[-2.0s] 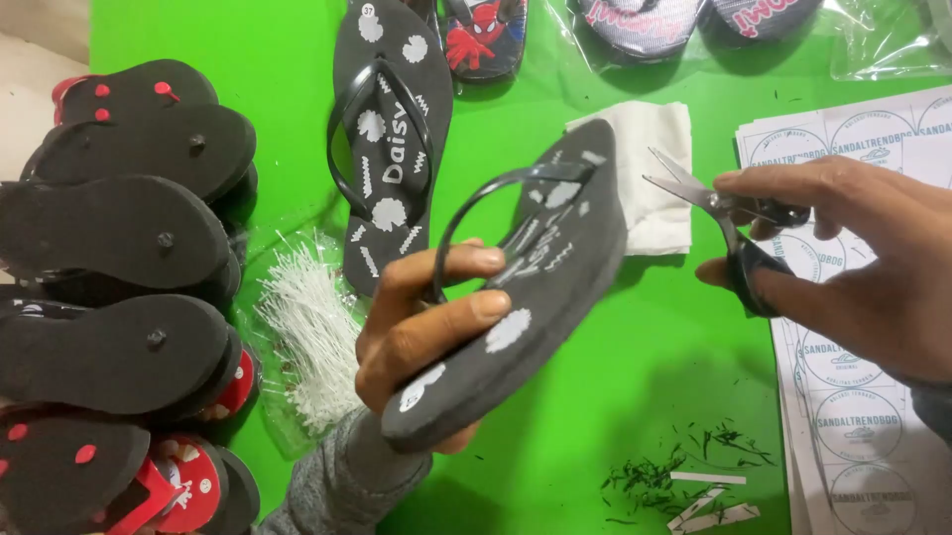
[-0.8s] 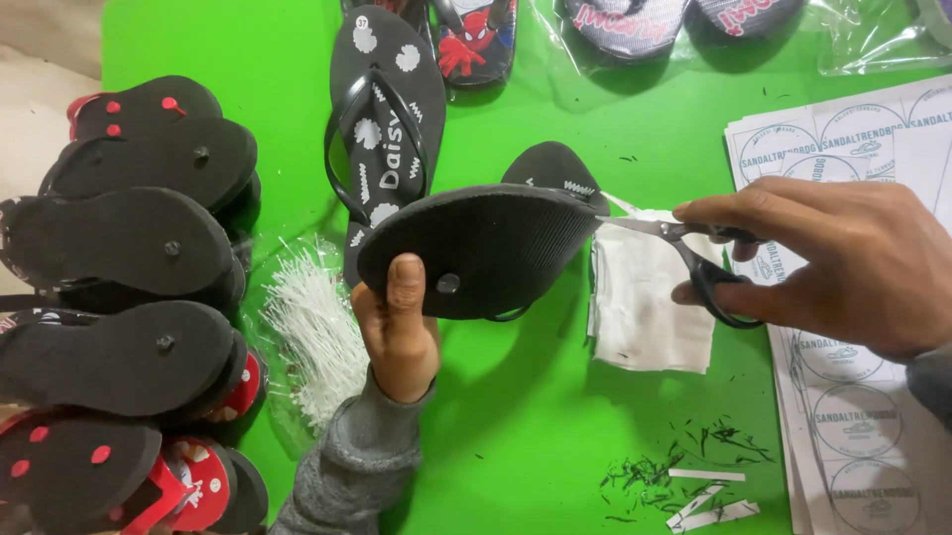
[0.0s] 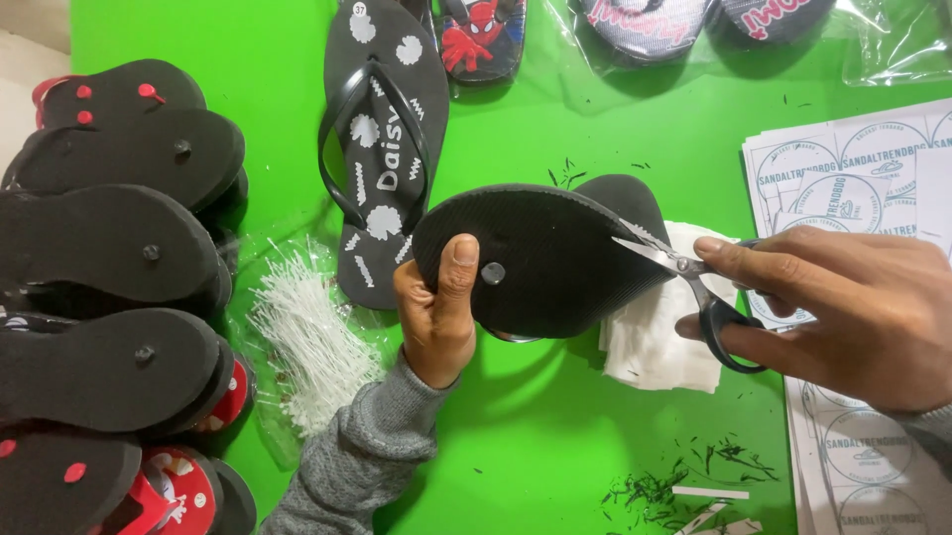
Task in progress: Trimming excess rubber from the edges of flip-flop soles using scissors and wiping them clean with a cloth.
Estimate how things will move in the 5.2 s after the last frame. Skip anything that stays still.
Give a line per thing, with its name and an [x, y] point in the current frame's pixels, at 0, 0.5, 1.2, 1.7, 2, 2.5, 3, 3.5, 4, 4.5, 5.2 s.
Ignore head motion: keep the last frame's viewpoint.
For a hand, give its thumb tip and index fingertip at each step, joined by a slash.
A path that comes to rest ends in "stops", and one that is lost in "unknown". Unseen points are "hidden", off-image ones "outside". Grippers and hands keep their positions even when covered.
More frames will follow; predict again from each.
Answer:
black Daisy flip-flop: [547, 259] [544, 259] [545, 259] [546, 258] [546, 258] [548, 260] [553, 263] [555, 265] [554, 266] [558, 266] [572, 262]
black-handled scissors: [702, 276] [701, 278] [698, 274] [701, 273] [699, 273] [703, 273] [708, 271] [706, 274] [706, 276] [711, 272] [723, 267]
left hand: [466, 242]/[460, 298] [467, 239]/[483, 297] [470, 240]/[490, 293] [472, 240]/[496, 287] [476, 239]/[503, 284] [478, 241]/[502, 286] [486, 248]/[494, 302] [494, 253]/[476, 313] [492, 253]/[478, 309] [499, 252]/[476, 309] [526, 242]/[476, 298]
right hand: [704, 334]/[700, 252] [705, 335]/[701, 250] [696, 329]/[699, 253] [694, 318]/[706, 251] [697, 332]/[701, 252] [709, 330]/[710, 250] [718, 329]/[709, 247] [716, 337]/[713, 250] [718, 342]/[707, 244] [713, 334]/[710, 242] [717, 342]/[720, 242]

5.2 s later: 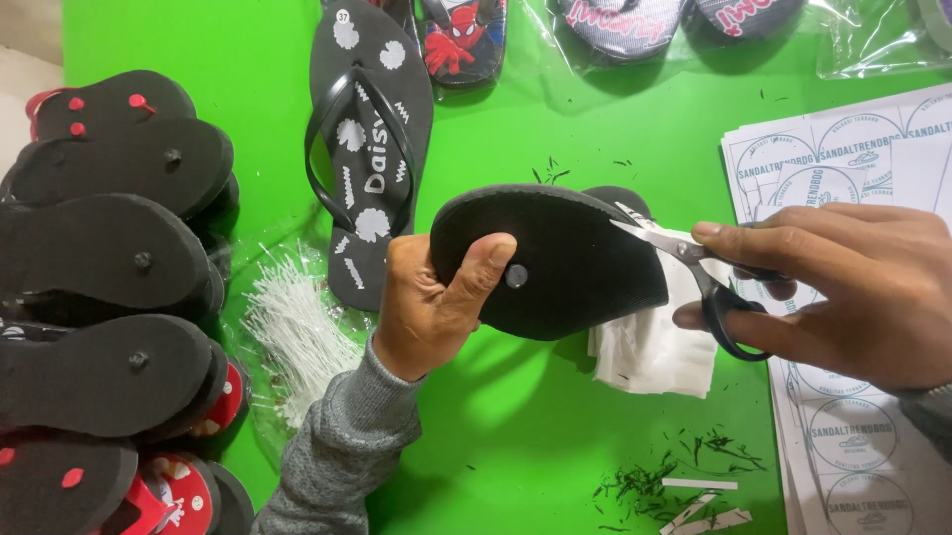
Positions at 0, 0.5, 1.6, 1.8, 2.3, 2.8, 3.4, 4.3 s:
black Daisy flip-flop: [553, 262] [557, 258] [562, 264] [564, 266] [570, 268] [575, 273] [588, 266] [606, 259]
black-handled scissors: [704, 263] [707, 263] [709, 265] [711, 265] [718, 267] [723, 268] [727, 260] [744, 245]
left hand: [507, 242]/[460, 298] [511, 235]/[463, 292] [515, 245]/[476, 294] [521, 251]/[474, 297] [527, 254]/[482, 304] [535, 261]/[483, 304] [555, 247]/[538, 291] [579, 229]/[524, 281]
right hand: [701, 338]/[700, 238] [713, 327]/[709, 238] [709, 342]/[704, 237] [724, 332]/[710, 235] [716, 340]/[714, 237] [746, 336]/[716, 235] [732, 334]/[722, 232] [752, 329]/[740, 231]

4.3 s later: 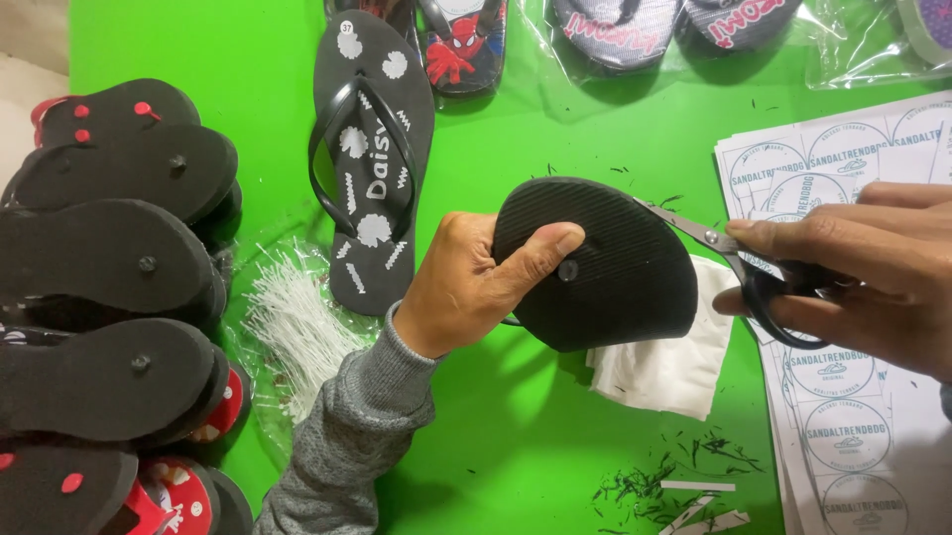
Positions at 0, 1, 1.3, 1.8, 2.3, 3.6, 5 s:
black Daisy flip-flop: [601, 265] [609, 275] [611, 275] [612, 278] [615, 283] stops
left hand: [574, 236]/[521, 287] [581, 256]/[570, 292] [581, 260]/[563, 295] [587, 265]/[562, 300] [591, 271]/[565, 305] [593, 275]/[563, 305] [596, 280]/[582, 303]
right hand: [743, 333]/[731, 238] [741, 345]/[722, 233] [765, 344]/[726, 233] [742, 343]/[721, 229] [755, 352]/[728, 231] [754, 347]/[726, 231] [756, 287]/[732, 217]

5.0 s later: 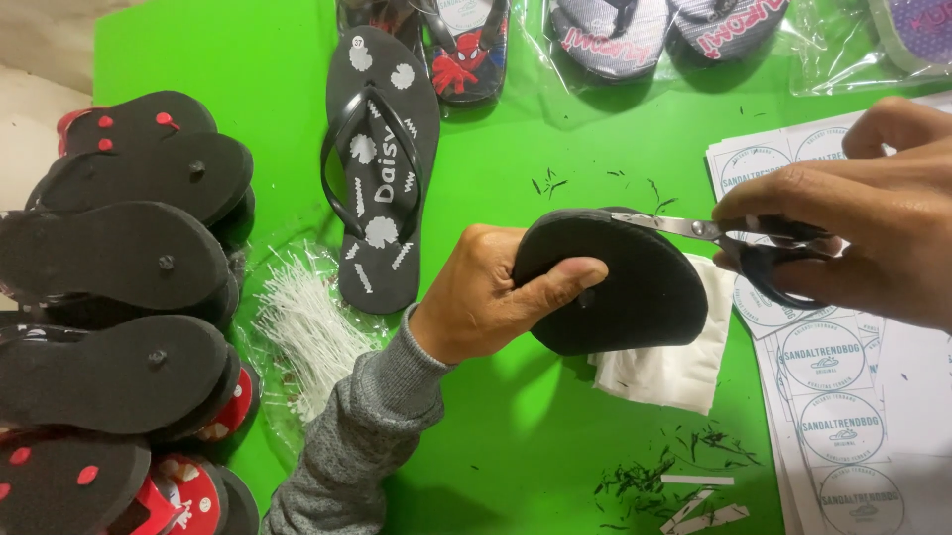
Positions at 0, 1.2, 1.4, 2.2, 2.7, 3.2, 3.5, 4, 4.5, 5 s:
black Daisy flip-flop: [616, 281] [615, 283] [616, 283] [615, 284] [618, 286] [616, 285] [611, 285] [416, 150] [448, 146] [534, 162]
black-handled scissors: [721, 239] [718, 249] [716, 247] [719, 251] [723, 248] [724, 247] [761, 206] [775, 256] [758, 289] [760, 303]
left hand: [594, 273]/[582, 298] [595, 277]/[585, 298] [597, 275]/[581, 302] [595, 275]/[585, 302] [598, 280]/[566, 308] [596, 277]/[581, 301] [588, 279]/[576, 290] [251, 162]/[283, 108] [262, 156]/[325, 91] [382, 183]/[398, 138]
right hand: [748, 284]/[723, 217] [714, 272]/[721, 231] [706, 259]/[727, 233] [710, 283]/[727, 243] [705, 287]/[724, 229] [727, 261]/[732, 237] [726, 266]/[758, 206] [771, 304]/[776, 245] [787, 325]/[769, 250] [651, 290]/[701, 130]

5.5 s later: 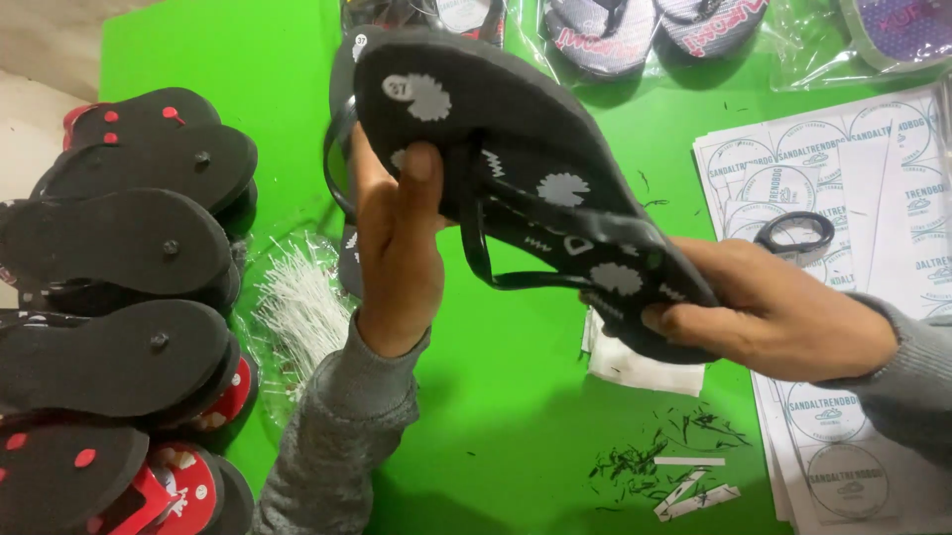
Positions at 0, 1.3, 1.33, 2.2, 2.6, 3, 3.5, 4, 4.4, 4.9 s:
black Daisy flip-flop: [533, 196] [413, 190] [416, 191] [438, 203] [435, 200] [436, 198] [522, 190] [529, 193] stops
white cloth: [649, 330] [643, 314] [648, 312] [572, 139] [595, 402] [604, 239] [653, 279] [587, 263] [619, 393] [586, 261]
left hand: [420, 157]/[422, 87] [307, 103]/[321, 126] [310, 102]/[325, 127] [355, 113]/[367, 146] [348, 107]/[362, 136] [349, 110]/[369, 135] [469, 154]/[408, 96] [492, 173]/[477, 107] [550, 207]/[516, 145] [551, 208]/[515, 145]
right hand: [658, 320]/[626, 319] [664, 338]/[636, 303] [669, 329]/[643, 299] [601, 142]/[591, 120] [627, 376]/[581, 394] [636, 249]/[614, 228] [669, 258]/[643, 257] [617, 255]/[585, 231] [633, 388]/[603, 367] [639, 292]/[590, 258]

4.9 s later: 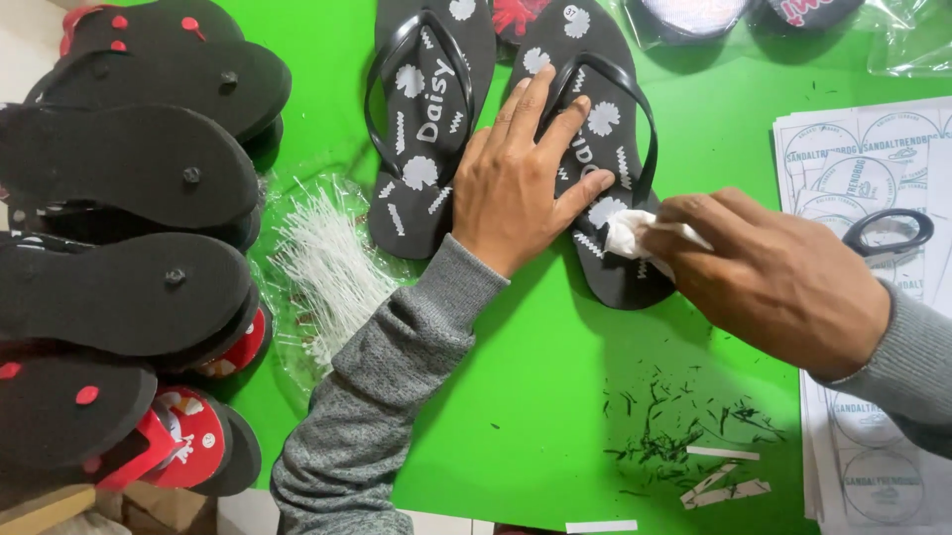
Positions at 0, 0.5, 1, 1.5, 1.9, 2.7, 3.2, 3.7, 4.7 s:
black Daisy flip-flop: [592, 152] [593, 147] [577, 194] [575, 195] [572, 205] [610, 215] [609, 212] [607, 218] [531, 59]
white cloth: [640, 235] [605, 315] [632, 85] [665, 70] [681, 147] [693, 132] [670, 134] [569, 204] [684, 170]
left hand: [612, 174]/[580, 100] [611, 175]/[577, 99] [580, 294]/[570, 120] [582, 306]/[566, 127] [663, 275]/[591, 106] [626, 271]/[679, 246] [626, 267]/[675, 240] [625, 275]/[667, 253] [602, 49]/outside
right hand: [693, 273]/[646, 232] [663, 344]/[632, 325] [662, 110]/[643, 77] [697, 83]/[657, 68] [717, 165]/[674, 155] [727, 157]/[690, 130] [720, 162]/[678, 126] [606, 233]/[564, 205] [728, 199]/[686, 170]

